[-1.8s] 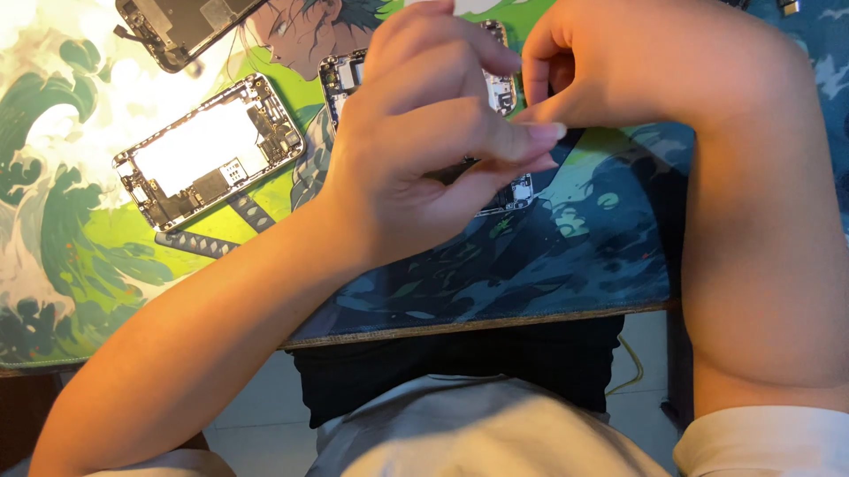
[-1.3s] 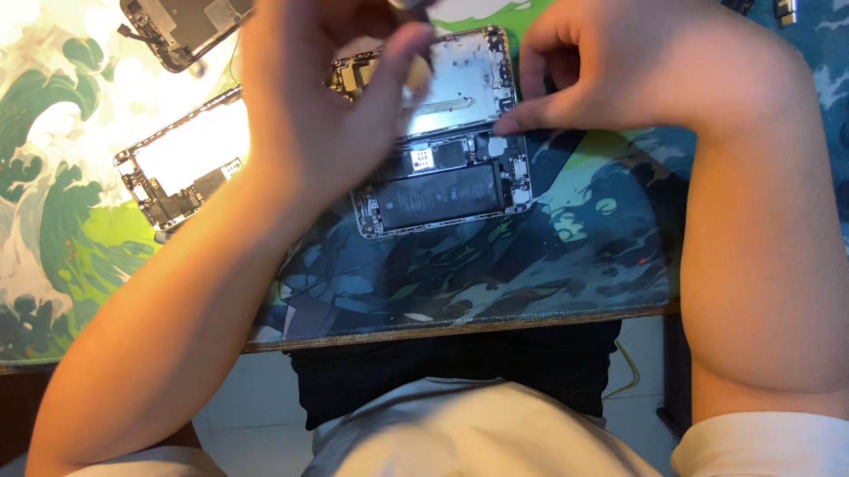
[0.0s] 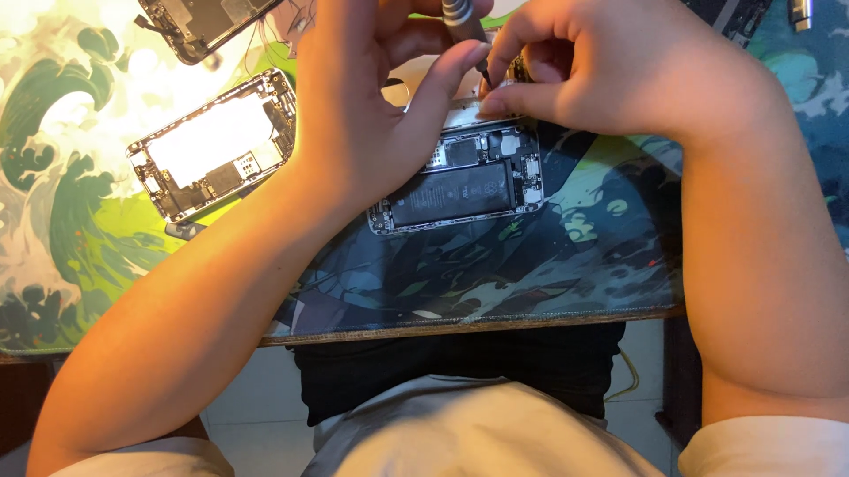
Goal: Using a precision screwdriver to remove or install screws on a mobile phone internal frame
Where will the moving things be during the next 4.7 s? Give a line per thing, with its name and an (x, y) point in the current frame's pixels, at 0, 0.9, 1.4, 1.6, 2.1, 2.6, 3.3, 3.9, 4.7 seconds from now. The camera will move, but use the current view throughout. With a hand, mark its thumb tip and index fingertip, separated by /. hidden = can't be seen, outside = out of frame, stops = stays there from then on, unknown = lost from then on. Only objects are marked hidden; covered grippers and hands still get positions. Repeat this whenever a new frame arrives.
silver precision screwdriver: (459, 16) (456, 15) (456, 15) (460, 18) (468, 30) (496, 93) hidden hidden hidden
left hand: (474, 50)/outside (471, 49)/outside (472, 53)/outside (473, 52)/(454, 1) (479, 62)/(470, 20) (506, 120)/(517, 35) (555, 138)/(540, 135) (563, 142)/(542, 157) (547, 136)/(522, 158)
right hand: (491, 111)/(499, 76) (493, 106)/(507, 72) (489, 110)/(504, 75) (491, 110)/(502, 72) (508, 115)/(517, 87) (517, 146)/(567, 131) (531, 126)/(574, 129) (550, 134)/(568, 132) (544, 133)/(567, 129)

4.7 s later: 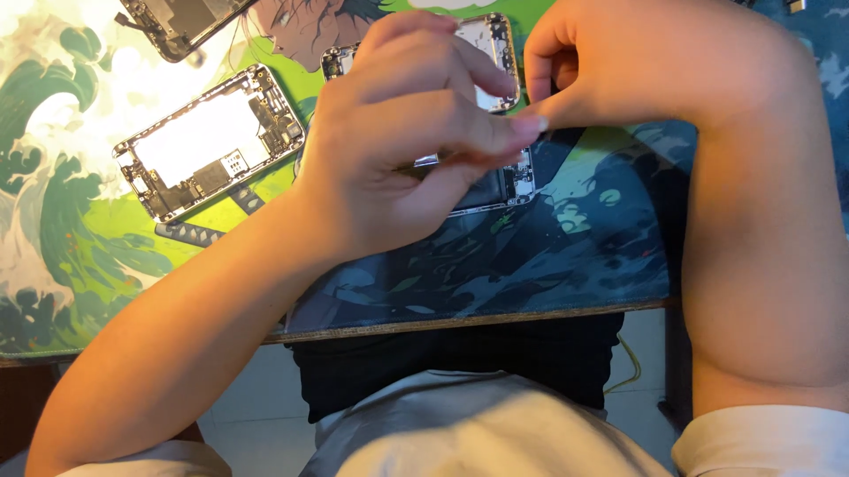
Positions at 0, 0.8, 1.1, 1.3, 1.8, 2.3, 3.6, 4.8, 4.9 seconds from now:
silver precision screwdriver: hidden (433, 13) (414, 1) outside outside outside (428, 55) (447, 78) (417, 21)
left hand: (530, 128)/(503, 150) (447, 44)/(430, 6) (435, 33)/outside (433, 29)/outside (434, 33)/outside (432, 36)/outside (436, 91)/(422, 1) (443, 103)/(474, 21) (432, 62)/(433, 30)
right hand: (533, 125)/(557, 120) (485, 105)/(487, 85) (462, 109)/(477, 82) (461, 103)/(475, 77) (462, 102)/(475, 72) (464, 94)/(471, 64) (509, 146)/(562, 119) stops

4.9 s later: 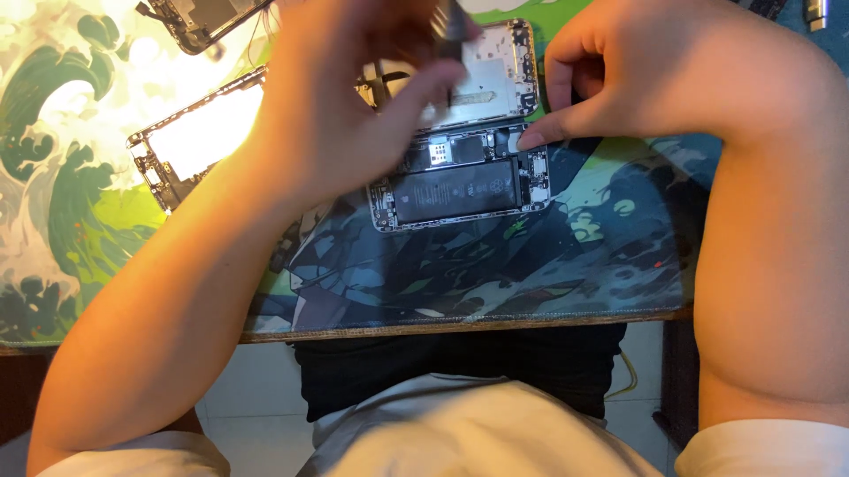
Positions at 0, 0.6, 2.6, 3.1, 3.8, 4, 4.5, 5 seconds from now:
silver precision screwdriver: (448, 24) (424, 13) hidden (558, 120) (572, 138) hidden hidden hidden
left hand: (460, 66)/(463, 34) (432, 33)/(419, 8) unknown
right hand: (531, 150)/(581, 126) (476, 106)/(489, 74) (526, 133)/(574, 122) (571, 111)/(563, 94) (580, 105)/(580, 113) (590, 105)/(577, 106) (582, 107)/(600, 106) (586, 93)/(594, 100)

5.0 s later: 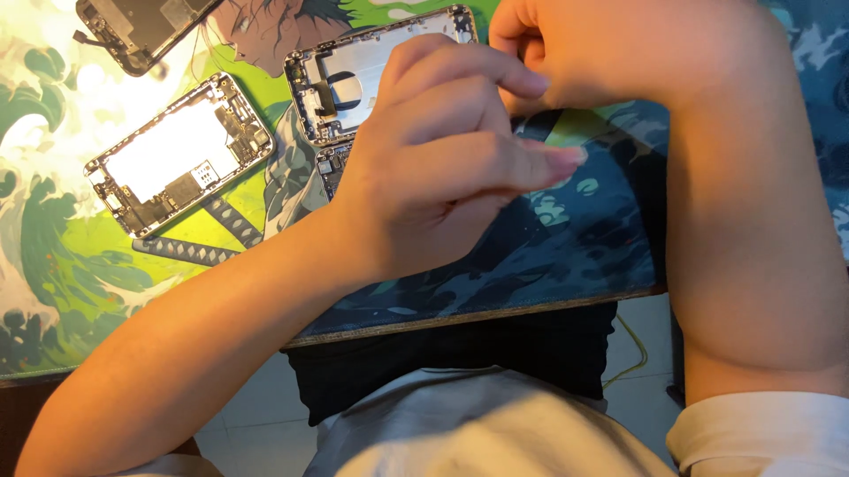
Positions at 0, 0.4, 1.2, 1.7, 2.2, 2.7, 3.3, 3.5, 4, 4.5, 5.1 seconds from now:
silver precision screwdriver: hidden hidden (395, 11) (376, 2) outside outside (468, 79) (482, 84) (495, 87) hidden hidden
left hand: (559, 151)/(552, 173) (556, 150)/(547, 169) (412, 39)/outside (398, 32)/outside (398, 33)/outside (395, 32)/outside (483, 106)/(469, 20) (495, 114)/(493, 28) (501, 117)/(515, 34) (519, 117)/(548, 133) (564, 155)/(536, 171)
right hand: (534, 75)/(543, 82) (539, 75)/(539, 84) (454, 88)/(460, 58) (437, 90)/(451, 62) (436, 93)/(446, 63) (453, 91)/(451, 51) (506, 93)/(528, 99) (516, 90)/(529, 79) (521, 91)/(532, 57) (544, 94)/(534, 73) (533, 88)/(531, 89)

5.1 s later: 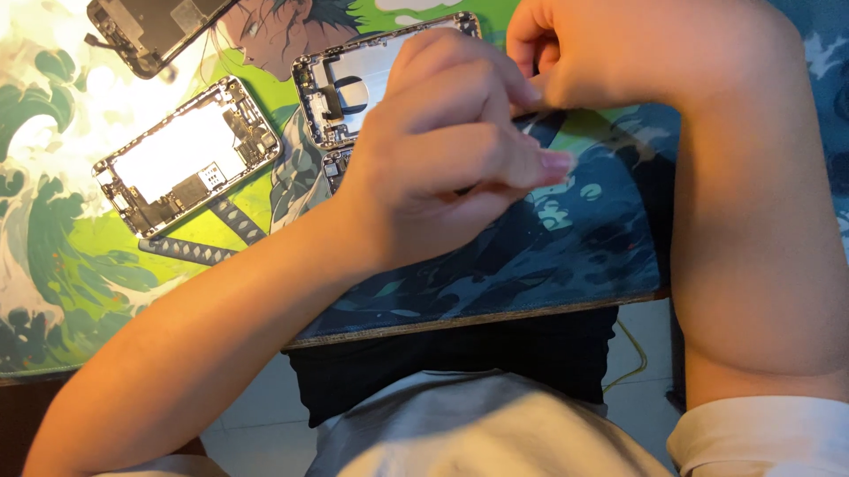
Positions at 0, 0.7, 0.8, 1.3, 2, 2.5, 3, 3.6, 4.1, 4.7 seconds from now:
silver precision screwdriver: hidden (340, 66) (342, 74) (363, 88) (380, 113) (376, 96) (380, 94) (377, 99) (364, 86) (371, 89)
left hand: (571, 159)/(543, 175) (372, 98)/(304, 12) (371, 107)/(308, 18) (376, 122)/(344, 48) (358, 141)/(377, 66) (387, 129)/(367, 37) (389, 128)/(372, 39) (389, 130)/(377, 43) (393, 125)/(345, 35) (400, 124)/(359, 35)
right hand: (538, 92)/(536, 93) (478, 134)/(549, 115) (473, 137)/(550, 111) (476, 138)/(549, 111) (474, 136)/(545, 108) (474, 132)/(548, 110) (475, 132)/(542, 114) (437, 158)/(520, 139) (438, 159)/(543, 144) (438, 158)/(540, 145)

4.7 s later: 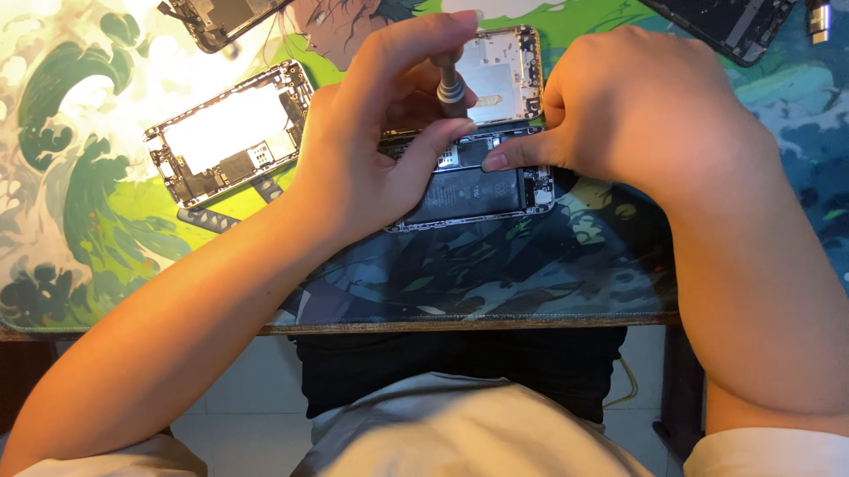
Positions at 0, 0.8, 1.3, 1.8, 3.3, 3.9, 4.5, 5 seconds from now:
silver precision screwdriver: (450, 86) (443, 82) (445, 79) (444, 78) (442, 73) (439, 68) (417, 44) (479, 77)
left hand: (466, 123)/(456, 33) (462, 118)/(448, 28) (463, 116)/(445, 29) (463, 118)/(445, 29) (459, 110)/(441, 25) (458, 108)/(436, 26) (462, 90)/outside (488, 107)/(485, 21)
right hand: (484, 161)/(588, 160) (484, 164)/(585, 161) (485, 163)/(590, 158) (486, 163)/(593, 156) (487, 166)/(597, 153) (484, 166)/(595, 154) (475, 136)/(491, 126) (524, 119)/(529, 121)

